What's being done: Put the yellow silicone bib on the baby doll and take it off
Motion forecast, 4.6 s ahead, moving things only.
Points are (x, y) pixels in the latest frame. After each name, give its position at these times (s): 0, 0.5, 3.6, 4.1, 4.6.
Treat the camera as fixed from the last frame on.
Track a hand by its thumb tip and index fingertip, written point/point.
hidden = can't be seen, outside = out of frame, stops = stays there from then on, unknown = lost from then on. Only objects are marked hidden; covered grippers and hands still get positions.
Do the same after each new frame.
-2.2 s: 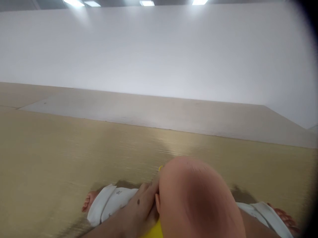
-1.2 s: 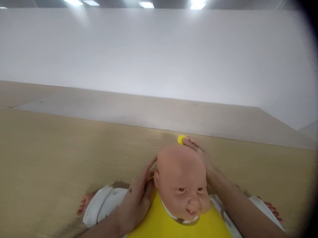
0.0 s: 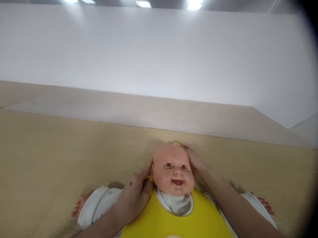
baby doll in white pajamas: (173, 197) (171, 196) hidden (176, 206) (189, 196)
yellow silicone bib with orange pocket: (174, 225) (175, 226) outside stops
left hand: (148, 181)/(159, 163) (147, 179)/(157, 173) unknown

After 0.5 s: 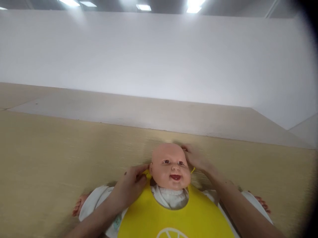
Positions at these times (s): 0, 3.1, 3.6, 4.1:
baby doll in white pajamas: (170, 195) hidden (174, 204) (186, 194)
yellow silicone bib with orange pocket: (173, 221) outside stops

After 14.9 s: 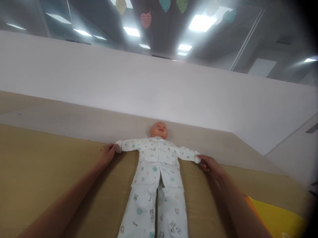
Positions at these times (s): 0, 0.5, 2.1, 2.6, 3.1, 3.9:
right hand: (197, 155)/(201, 159) (199, 153)/(199, 155) (199, 156)/(199, 155) (200, 157)/(200, 155) (200, 159)/(205, 158) (184, 194)/(182, 193)

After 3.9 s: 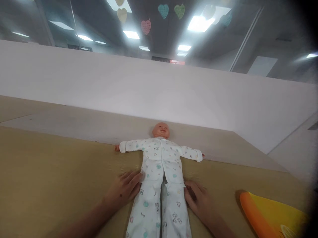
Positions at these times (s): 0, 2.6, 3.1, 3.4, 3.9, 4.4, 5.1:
yellow silicone bib with orange pocket: (273, 217) (273, 217) (241, 191) (221, 176) (201, 158) (171, 144) (168, 144)
left hand: (139, 182)/(143, 178) (133, 175)/(138, 167) (151, 153)/(155, 154) (164, 145)/(155, 155) (163, 142)/(161, 150) (146, 129)/(156, 132) (155, 129)/(166, 126)

